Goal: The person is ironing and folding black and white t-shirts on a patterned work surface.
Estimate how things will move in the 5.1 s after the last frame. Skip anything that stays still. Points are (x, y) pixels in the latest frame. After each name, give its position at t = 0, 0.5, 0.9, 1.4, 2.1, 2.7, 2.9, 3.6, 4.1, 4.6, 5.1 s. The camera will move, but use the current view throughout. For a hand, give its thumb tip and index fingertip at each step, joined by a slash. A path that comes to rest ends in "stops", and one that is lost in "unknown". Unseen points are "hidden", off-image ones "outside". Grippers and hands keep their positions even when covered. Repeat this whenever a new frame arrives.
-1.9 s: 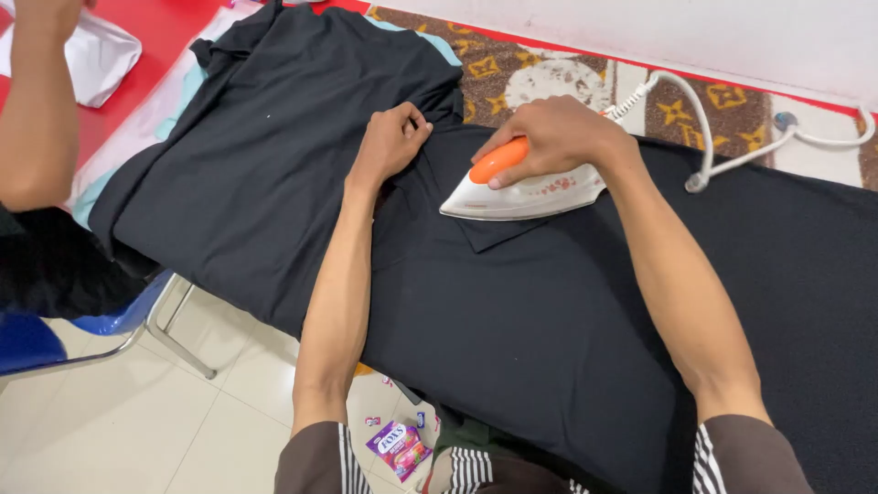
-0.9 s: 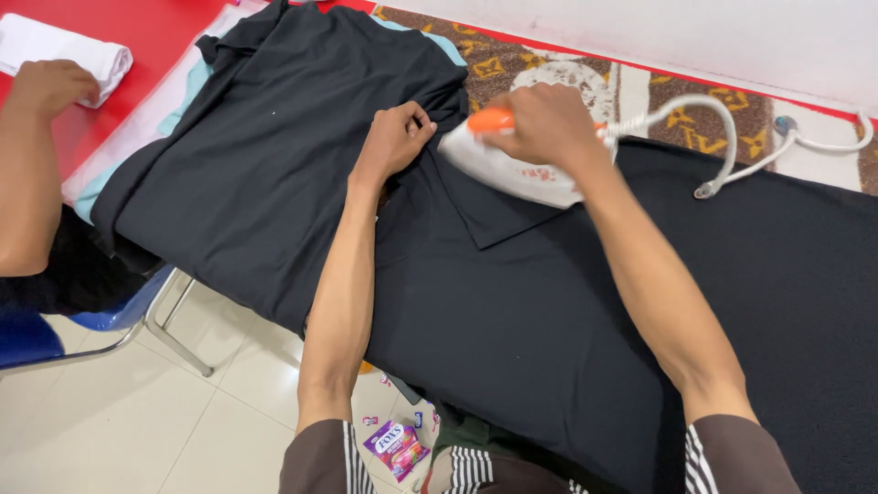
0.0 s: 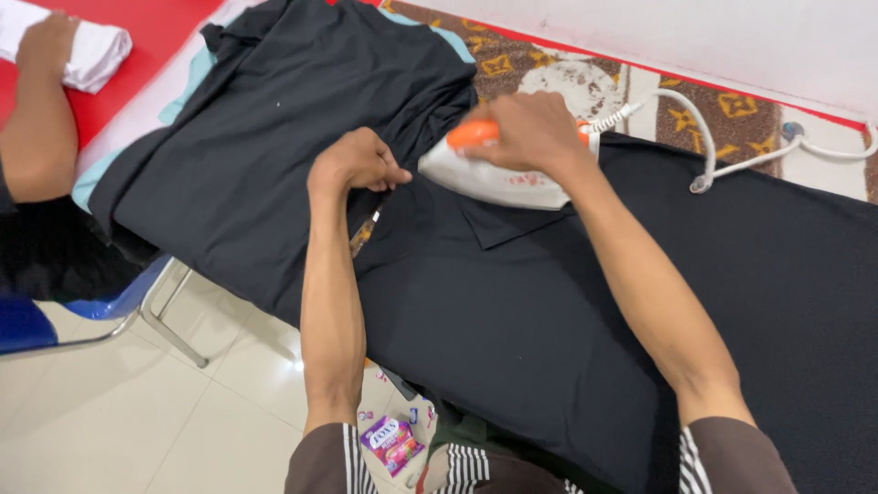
white and orange iron: (510, 167) (493, 172) (538, 227) (624, 207) (745, 191) (745, 397) (808, 289) (699, 438) (634, 359) (523, 320) (463, 318)
black t-shirt: (604, 313) (604, 313) (604, 313) (604, 313) (604, 313) (604, 313) (604, 313) (604, 313) (623, 304) (610, 322) (606, 308)
left hand: (409, 180)/(396, 182) (404, 181)/(389, 189) (405, 183)/(391, 183) (509, 162)/(510, 130) (554, 191)/(560, 144) (557, 191)/(562, 145) (556, 191)/(558, 151) (501, 190)/(504, 163) (357, 317)/(339, 303) (325, 324)/(308, 313) (312, 344)/(327, 358)
right hand: (464, 152)/(463, 129) (457, 173)/(442, 154) (512, 239)/(492, 214) (590, 199)/(579, 171) (706, 156)/(727, 139) (721, 399)/(782, 401) (778, 257)/(786, 226) (662, 472)/(693, 442) (591, 375)/(584, 336) (481, 348)/(480, 311) (424, 350)/(426, 318)

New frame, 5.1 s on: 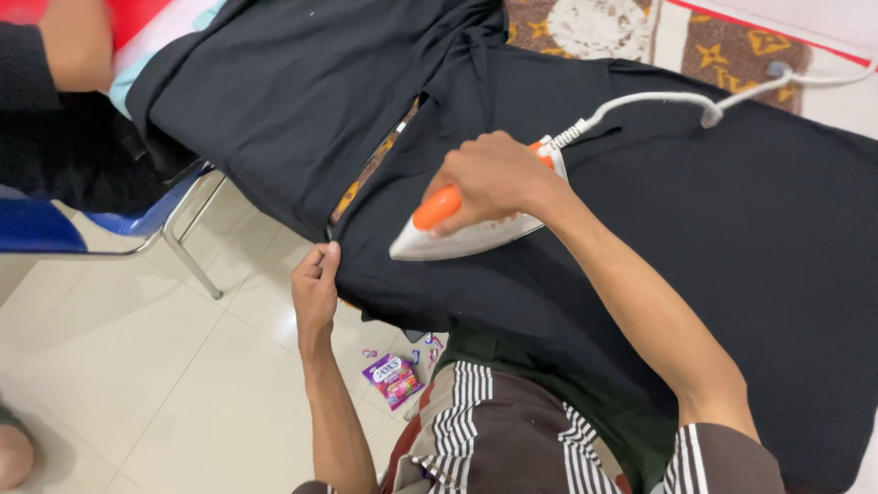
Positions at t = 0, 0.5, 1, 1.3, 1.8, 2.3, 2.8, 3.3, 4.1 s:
white and orange iron: (476, 213) (453, 193) (560, 241) (618, 340) (682, 382) (820, 344) (772, 313) (838, 166) outside
left hand: (329, 243)/(342, 258) (334, 268)/(345, 282) (323, 263)/(343, 254) (339, 260)/(354, 249) (349, 260)/(338, 241) (439, 260)/(442, 242) (537, 154)/(546, 136) (623, 56)/(613, 22) (635, 52)/(625, 22)
right hand: (438, 238)/(440, 214) (395, 195)/(428, 164) (520, 234)/(538, 206) (583, 378)/(605, 338) (632, 438)/(634, 390) (786, 320)/(798, 294) (731, 284)/(761, 265) (816, 99)/(874, 125) outside

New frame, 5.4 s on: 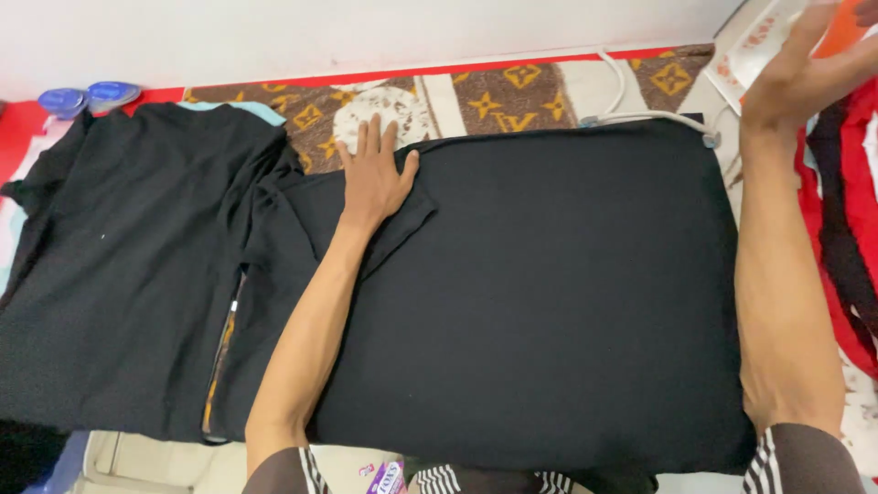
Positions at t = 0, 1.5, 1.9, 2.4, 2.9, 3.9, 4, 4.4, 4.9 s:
black t-shirt: (494, 302) (494, 302) (494, 303) (485, 319) (490, 304) (499, 293) stops
left hand: (416, 154)/(396, 121) (263, 442)/(224, 431) (347, 493)/(337, 460) (248, 395)/(249, 353) (289, 346)/(287, 340) (280, 307)/(297, 282) (282, 309)/(300, 283) (267, 291)/(276, 278) (295, 288)/(303, 264)
right hand: (838, 7)/(852, 21) (457, 215)/(468, 170) (464, 213)/(472, 170) (453, 232)/(443, 186) (370, 370)/(346, 324) (377, 360)/(367, 306) (374, 364)/(365, 311) (384, 358)/(370, 323) (399, 343)/(390, 323)

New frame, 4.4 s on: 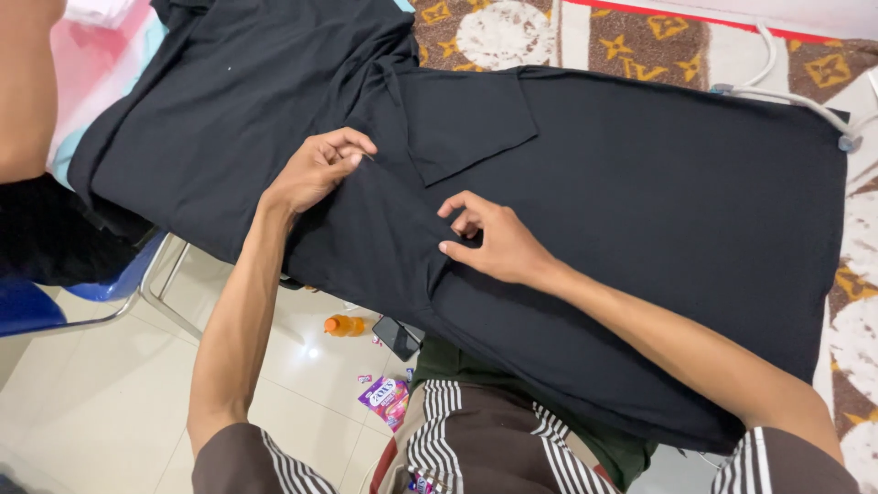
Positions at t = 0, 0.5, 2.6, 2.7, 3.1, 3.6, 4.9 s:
white and orange iron: hidden hidden hidden hidden (466, 261) (411, 255) (395, 264)
black t-shirt: (569, 233) (563, 236) (550, 242) (550, 241) (538, 243) (545, 245) (516, 245)
left hand: (354, 161)/(366, 152) (387, 159)/(400, 142) (356, 297)/(365, 315) (375, 306)/(381, 322) (388, 317)/(380, 341) (396, 316)/(403, 324) (297, 266)/(310, 279)
right hand: (447, 249)/(444, 213) (463, 242)/(460, 221) unknown

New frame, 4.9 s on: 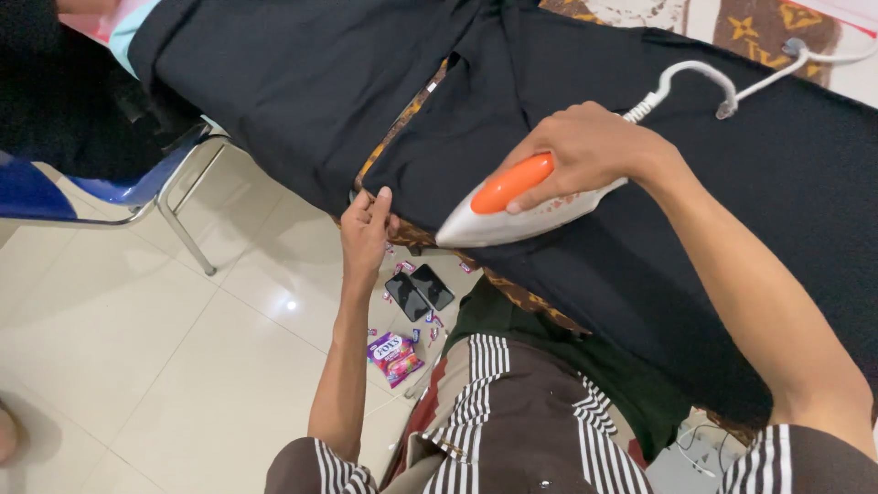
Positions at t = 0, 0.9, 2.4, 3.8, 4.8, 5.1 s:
white and orange iron: (528, 196) (517, 182) (649, 305) outside outside outside
black t-shirt: (624, 206) (626, 204) (637, 198) (655, 202) stops
left hand: (385, 189)/(393, 207) (367, 191)/(375, 219) (370, 201)/(367, 206) (692, 55)/(687, 12) (703, 51)/(698, 11) (704, 50)/(698, 11)
right hand: (502, 207)/(503, 183) (481, 173)/(506, 149) (632, 334)/(666, 319) (876, 111)/outside outside outside

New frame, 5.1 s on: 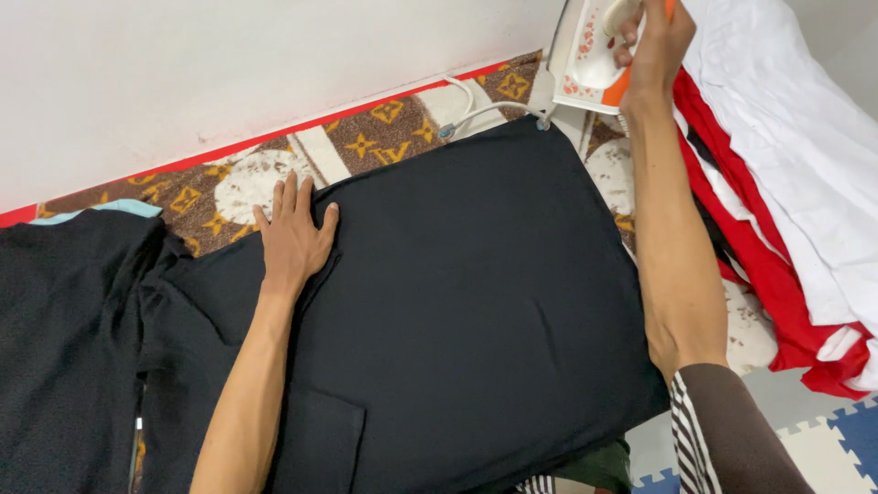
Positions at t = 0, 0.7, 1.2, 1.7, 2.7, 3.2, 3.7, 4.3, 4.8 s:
white and orange iron: (604, 48) (596, 54) (600, 61) (596, 69) stops
left hand: (335, 205)/(311, 177) (335, 206)/(311, 178) (332, 207)/(308, 178) (336, 211)/(308, 182) (334, 209)/(308, 180) (333, 206)/(309, 178) (306, 218)/(293, 191) outside/(282, 489) outside/(273, 455)
right hand: outside/(650, 11) (631, 7)/(630, 26) (633, 63)/(613, 83) (626, 56)/(630, 38) (496, 114)/(466, 83) (484, 120)/(464, 73) (480, 304)/(442, 257) (573, 439)/(595, 421) (584, 424)/(580, 412)

